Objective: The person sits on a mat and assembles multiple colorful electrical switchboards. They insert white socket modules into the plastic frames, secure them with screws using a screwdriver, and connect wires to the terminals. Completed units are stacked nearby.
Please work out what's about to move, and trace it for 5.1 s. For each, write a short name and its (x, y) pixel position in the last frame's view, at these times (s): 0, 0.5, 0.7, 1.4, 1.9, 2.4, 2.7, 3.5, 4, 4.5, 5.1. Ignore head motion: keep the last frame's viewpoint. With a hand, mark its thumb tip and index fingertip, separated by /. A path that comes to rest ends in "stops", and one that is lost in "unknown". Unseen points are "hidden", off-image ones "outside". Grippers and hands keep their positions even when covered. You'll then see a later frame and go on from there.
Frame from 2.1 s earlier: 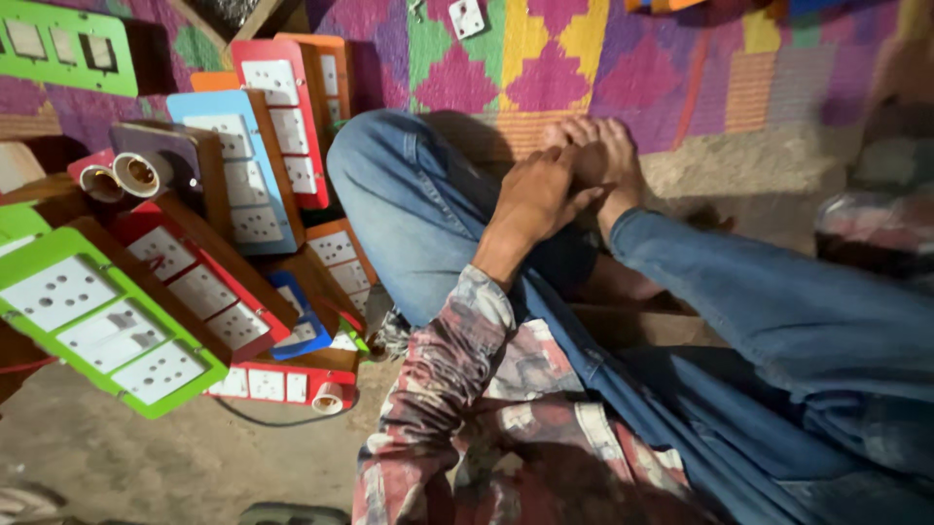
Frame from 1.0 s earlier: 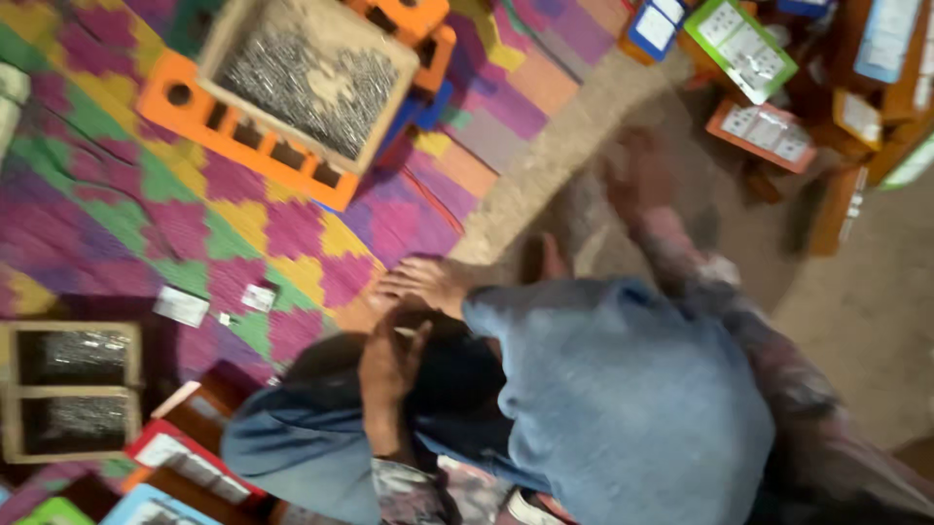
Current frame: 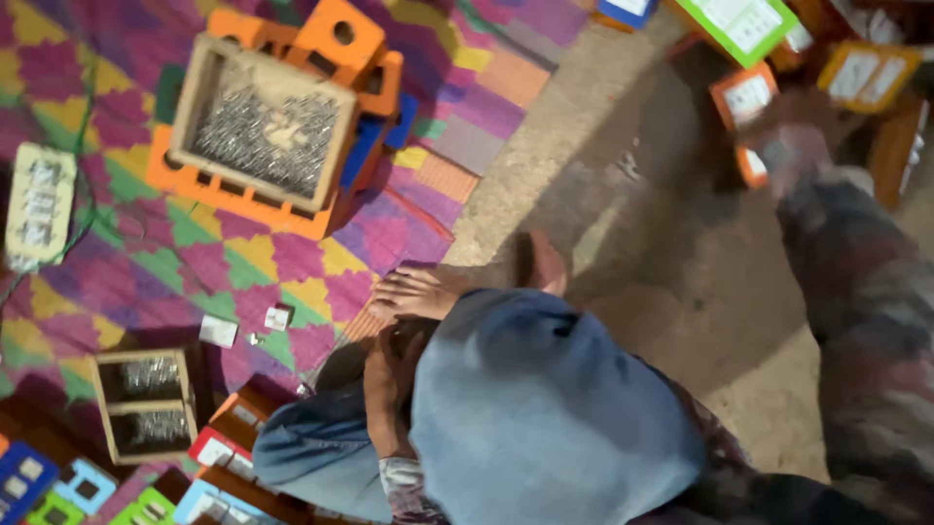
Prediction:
orange switchboard with three white modules: (752, 120) (462, 266) (335, 343) (332, 320) (331, 324) (321, 338) (321, 336) (318, 336) (315, 334) (324, 325) (329, 331)
left hand: (420, 338)/(395, 325) (421, 341)/(392, 333) (392, 357)/(365, 352) (370, 328)/(326, 311) (359, 327)/(331, 311) (358, 326)/(334, 309) (364, 327)/(332, 307) (371, 328)/(334, 308) (371, 329)/(328, 310) (373, 331)/(328, 307) (374, 328)/(321, 307)
right hand: (725, 121)/(756, 73) (404, 339)/(378, 324) (391, 327)/(352, 301) (418, 269)/(381, 222) (418, 274)/(382, 222) (335, 209)/(326, 201) (333, 161)/(322, 152) (332, 293)/(327, 285) (353, 284)/(352, 279) (356, 282)/(355, 273) (351, 283)/(355, 265)

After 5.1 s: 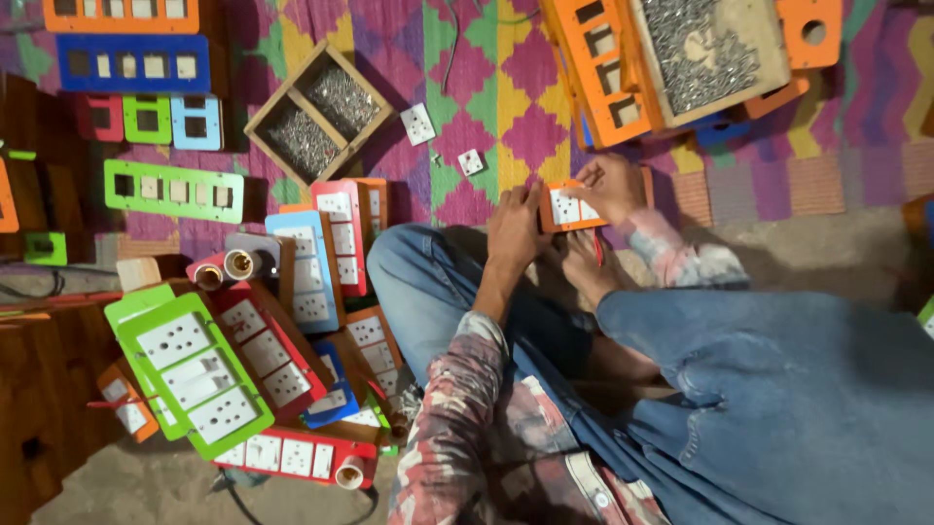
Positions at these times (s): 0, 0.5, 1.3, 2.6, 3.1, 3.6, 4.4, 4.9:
right hand: (564, 189)/(581, 180) (697, 110)/(704, 98) (682, 107)/(690, 103) (636, 189)/(637, 184) (614, 178)/(618, 175) (616, 180)/(622, 179) (620, 177)/(630, 177) (663, 165)/(678, 164)

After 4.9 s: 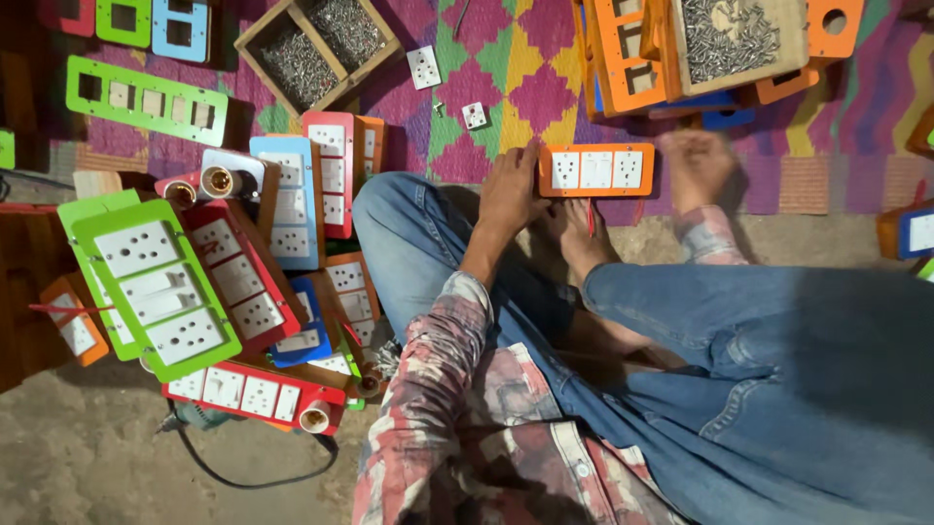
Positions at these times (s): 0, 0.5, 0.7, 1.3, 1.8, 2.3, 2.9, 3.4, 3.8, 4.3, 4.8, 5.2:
left hand: (545, 207)/(534, 141) (545, 210)/(535, 145) (545, 209)/(534, 147) (548, 206)/(533, 144) (549, 208)/(534, 145) (547, 207)/(533, 143) (548, 207)/(534, 143) (550, 204)/(540, 140) (546, 203)/(544, 141) (596, 193)/(603, 133) (591, 185)/(599, 138) (593, 195)/(598, 137)
right hand: (669, 142)/(683, 143) (731, 52)/(739, 37) (717, 54)/(720, 42) (731, 51)/(727, 47) (725, 50)/(731, 50) (718, 55)/(728, 58) (747, 30)/(755, 29) (674, 184)/(671, 176) (631, 201)/(633, 195) (636, 201)/(638, 194) (638, 202)/(643, 196) (630, 197)/(635, 197)

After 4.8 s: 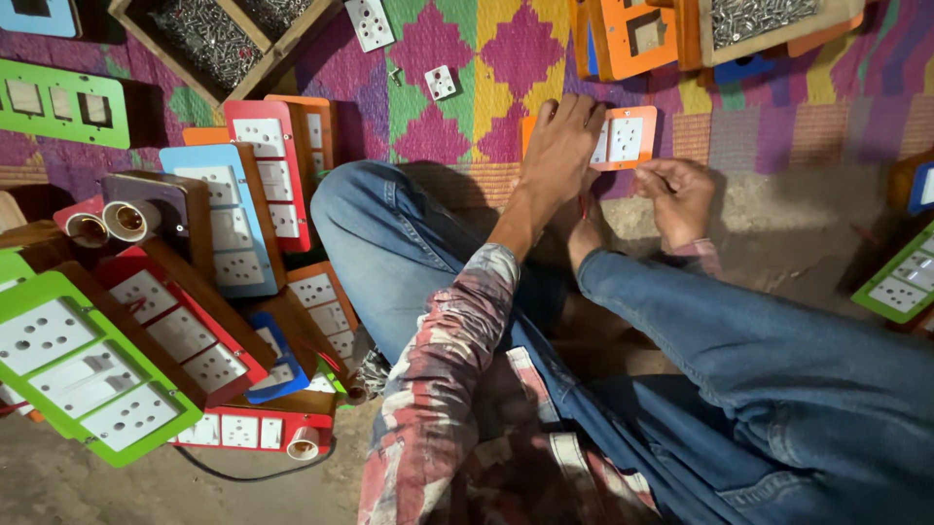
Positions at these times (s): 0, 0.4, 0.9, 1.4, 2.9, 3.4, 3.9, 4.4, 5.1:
right hand: (639, 172)/(644, 165) (630, 168)/(636, 168) (623, 168)/(654, 156) (623, 166)/(665, 135) (623, 162)/(631, 161) (623, 159)/(633, 156) (621, 165)/(626, 159) (625, 157)/(630, 153) (635, 110)/(641, 102)

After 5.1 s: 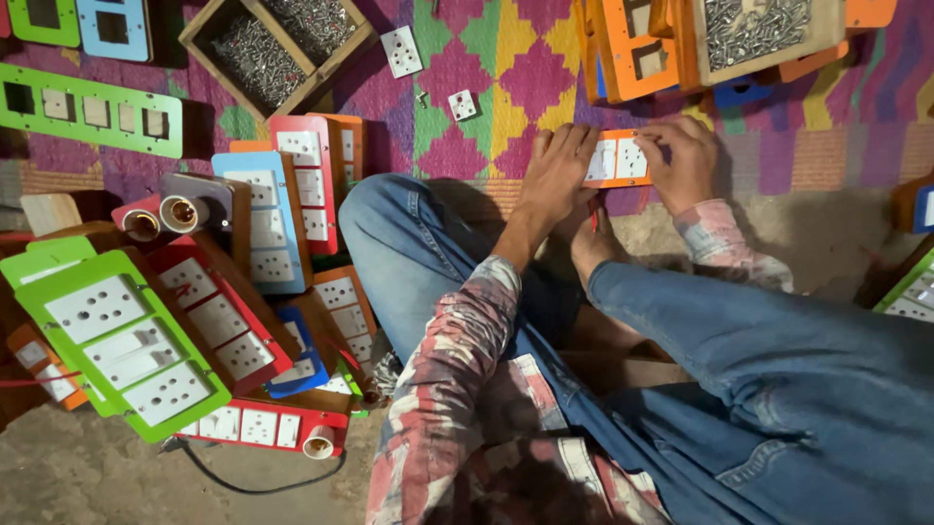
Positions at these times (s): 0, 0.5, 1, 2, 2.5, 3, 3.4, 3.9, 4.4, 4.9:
orange switchboard with three white modules: (609, 159) (605, 160) (606, 161) (604, 161) (603, 161) (609, 159) (610, 159) (612, 151) (571, 175) (582, 151)
left hand: (591, 191)/(597, 129) (593, 190)/(596, 129) (592, 188)/(598, 129) (581, 191)/(591, 126) (543, 192)/(554, 135) (544, 193)/(552, 135) (546, 189)/(555, 136) (546, 190)/(553, 131) (558, 163)/(556, 135) (570, 171)/(576, 117)
right hand: (643, 141)/(648, 134) (638, 134)/(644, 135) (632, 134)/(649, 140) (661, 122)/(666, 135) (771, 40)/(780, 23) (553, 212)/(557, 208) (588, 201)/(589, 194) (592, 189)/(591, 183) (514, 175)/(518, 168) (547, 154)/(551, 150)

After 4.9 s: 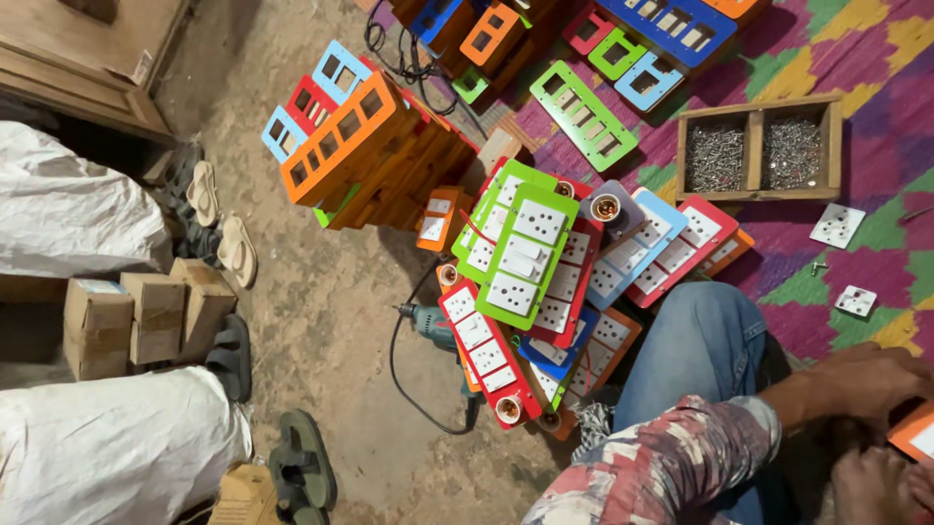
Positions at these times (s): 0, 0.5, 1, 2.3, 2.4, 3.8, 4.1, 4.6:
orange switchboard with three white modules: (918, 435) outside outside outside outside (440, 204) (440, 228) (427, 225)
left hand: (886, 438)/outside (856, 424)/(878, 392) (836, 409)/(875, 364) (879, 416)/(912, 362) (880, 410)/(911, 357) (440, 266)/(418, 239) (444, 263)/(427, 264) (449, 263)/(417, 269)
right hand: (870, 404)/(873, 406) (904, 458)/(912, 451) (885, 432)/(896, 429) (890, 425)/(897, 439) (888, 428)/(892, 447) (811, 404)/(826, 409) (817, 405)/(832, 405) (824, 405)/(846, 398)

